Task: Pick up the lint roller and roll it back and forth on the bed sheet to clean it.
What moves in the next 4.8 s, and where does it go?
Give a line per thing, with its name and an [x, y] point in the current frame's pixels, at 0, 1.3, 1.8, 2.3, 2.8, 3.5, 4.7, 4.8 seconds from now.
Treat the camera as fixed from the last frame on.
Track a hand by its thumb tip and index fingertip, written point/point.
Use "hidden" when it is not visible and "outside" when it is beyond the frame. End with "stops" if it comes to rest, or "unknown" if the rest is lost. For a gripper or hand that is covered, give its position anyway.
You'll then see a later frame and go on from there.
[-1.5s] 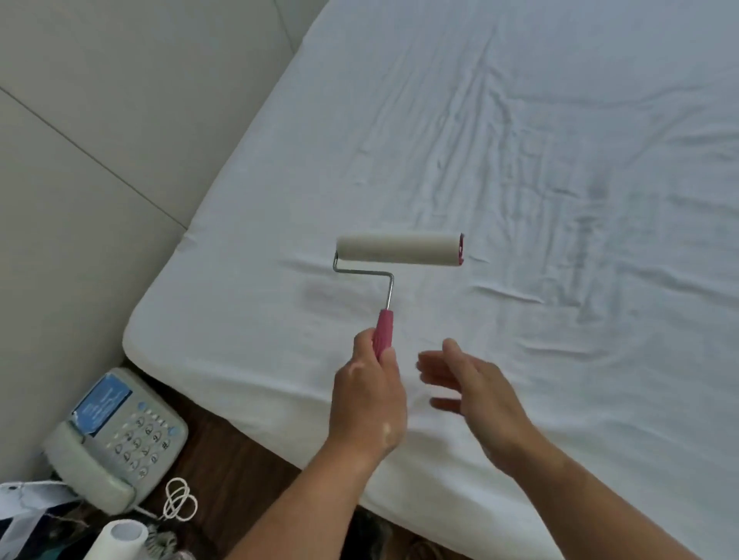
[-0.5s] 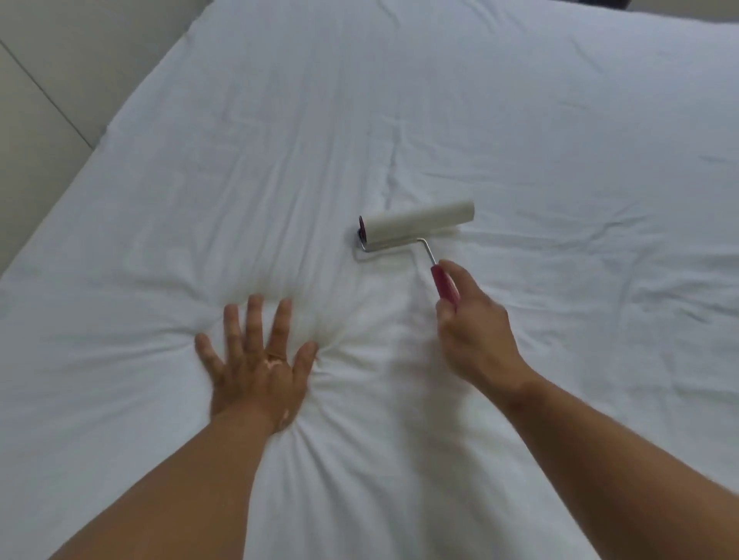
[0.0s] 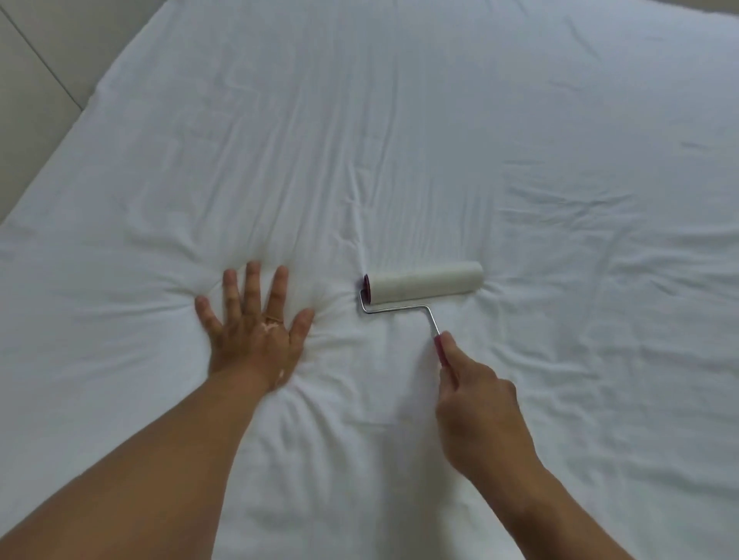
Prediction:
lint roller with pink handle: [424, 283] [422, 353] outside outside outside outside outside outside
left hand: [305, 307]/[278, 265] [342, 482]/[313, 414] outside/[287, 554] outside outside outside [495, 555]/[467, 484] [501, 544]/[471, 473]
right hand: [452, 355]/[439, 323] [454, 438]/[436, 392] outside outside outside outside outside outside

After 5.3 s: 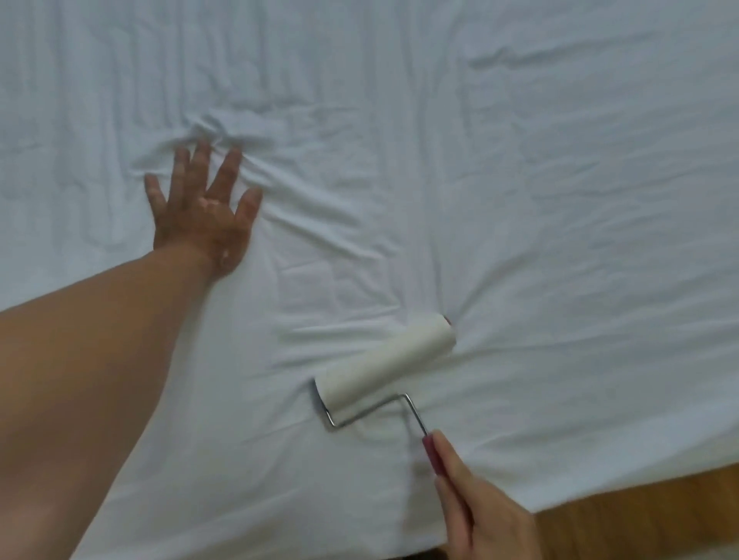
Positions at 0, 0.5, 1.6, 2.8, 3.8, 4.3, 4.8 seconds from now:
lint roller with pink handle: [386, 363] [313, 143] outside [411, 50] [464, 240] [463, 252] [492, 324]
left hand: [252, 189]/[231, 150] [230, 122]/[217, 79] [231, 46]/[217, 15] [304, 66]/[287, 23] [336, 202]/[317, 157] [334, 211]/[313, 168] [381, 274]/[345, 235]
right hand: [435, 470]/[429, 419] [343, 224]/[339, 194] [350, 27]/[341, 9] [434, 114]/[432, 96] [493, 333]/[496, 352] [488, 343]/[494, 361] [526, 428]/[530, 429]

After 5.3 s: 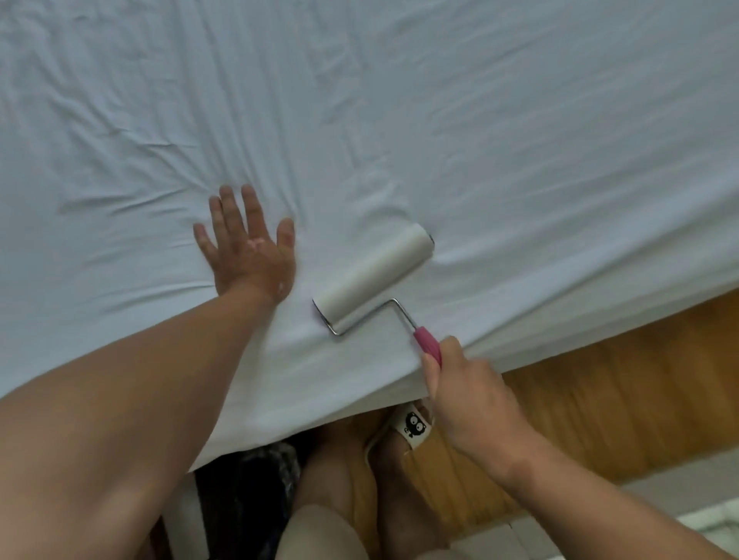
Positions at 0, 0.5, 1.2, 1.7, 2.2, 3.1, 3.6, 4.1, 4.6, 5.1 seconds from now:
lint roller with pink handle: [374, 275] [439, 179] outside outside outside outside outside [413, 14] [409, 13] [408, 23]
left hand: [281, 223]/[242, 192] [339, 161]/[312, 119] outside outside outside outside outside outside [326, 27]/outside [339, 51]/[303, 7]
right hand: [423, 353]/[440, 362] [497, 246]/[492, 276] [438, 22]/[442, 81] outside outside [426, 14]/[435, 54] [433, 36]/[441, 82] [439, 71]/[447, 110] [451, 84]/[452, 88] [434, 91]/[443, 117]

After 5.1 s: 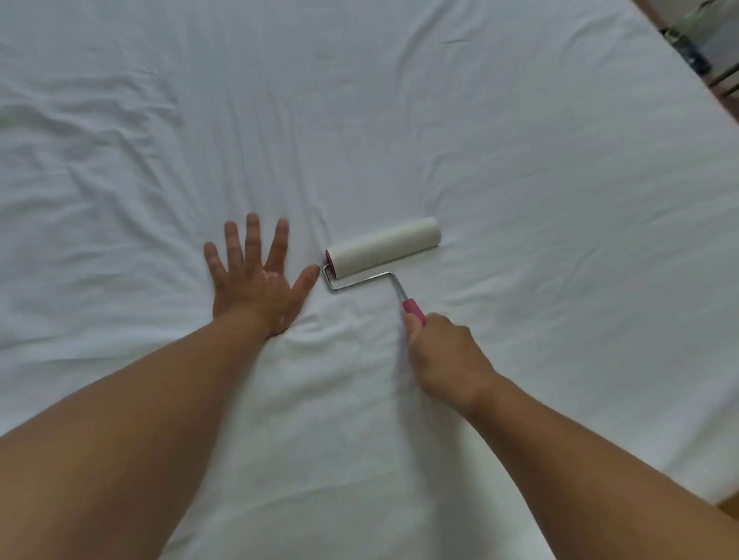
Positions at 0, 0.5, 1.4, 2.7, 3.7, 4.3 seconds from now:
lint roller with pink handle: [383, 247] [393, 277] [485, 461] [575, 411] [419, 136] [378, 28]
left hand: [313, 263]/[278, 217] [319, 300]/[289, 254] [371, 450]/[326, 398] [406, 319]/[370, 279] [344, 142]/[320, 115] [336, 129]/[309, 103]
right hand: [411, 318]/[417, 331] [432, 347]/[432, 365] outside [630, 505]/[623, 534] [446, 182]/[450, 199] [417, 77]/[415, 76]

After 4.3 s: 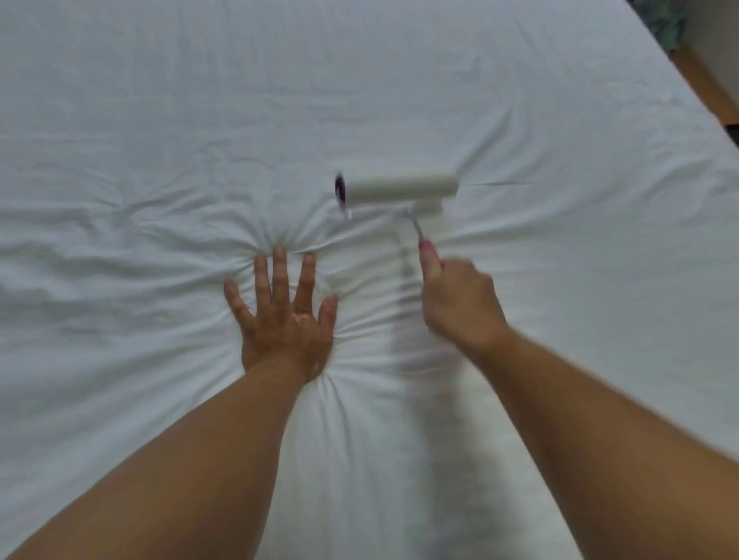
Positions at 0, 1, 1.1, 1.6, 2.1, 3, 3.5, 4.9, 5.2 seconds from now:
lint roller with pink handle: [398, 188] [483, 409] [469, 373] outside outside outside [609, 479] [558, 290] [541, 238]
left hand: [328, 294]/[302, 253] [363, 352]/[332, 302] [371, 365]/[340, 314] [424, 508]/[403, 440] outside/[464, 555] [518, 559]/[481, 478] [476, 357]/[450, 306] [449, 308]/[425, 265] [451, 305]/[426, 263]
right hand: [439, 260]/[439, 244] [522, 501]/[527, 531] [500, 460]/[503, 480] outside outside outside outside [592, 358]/[595, 390] [571, 295]/[560, 305]

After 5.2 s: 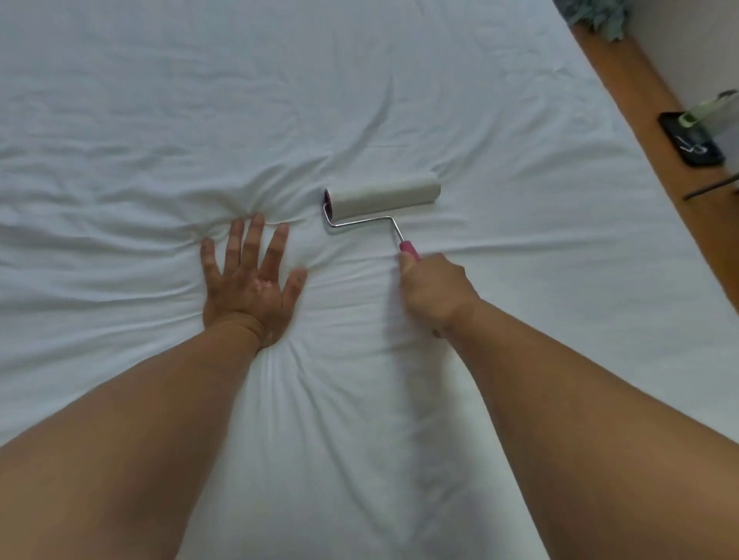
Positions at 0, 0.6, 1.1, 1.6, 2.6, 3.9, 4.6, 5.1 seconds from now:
lint roller with pink handle: [383, 196] [446, 376] [496, 534] outside outside [570, 400] [499, 209] [481, 167]
left hand: [299, 269]/[278, 226] [316, 336]/[301, 287] [365, 447]/[344, 380] [348, 476]/[307, 409] [488, 476]/[471, 415] [441, 265]/[412, 220] [428, 226]/[411, 186] [421, 233]/[403, 198]
right hand: [410, 255]/[412, 268] [481, 469]/[482, 490] outside outside outside [629, 488]/[614, 521] [518, 265]/[517, 295] [504, 219]/[502, 241]

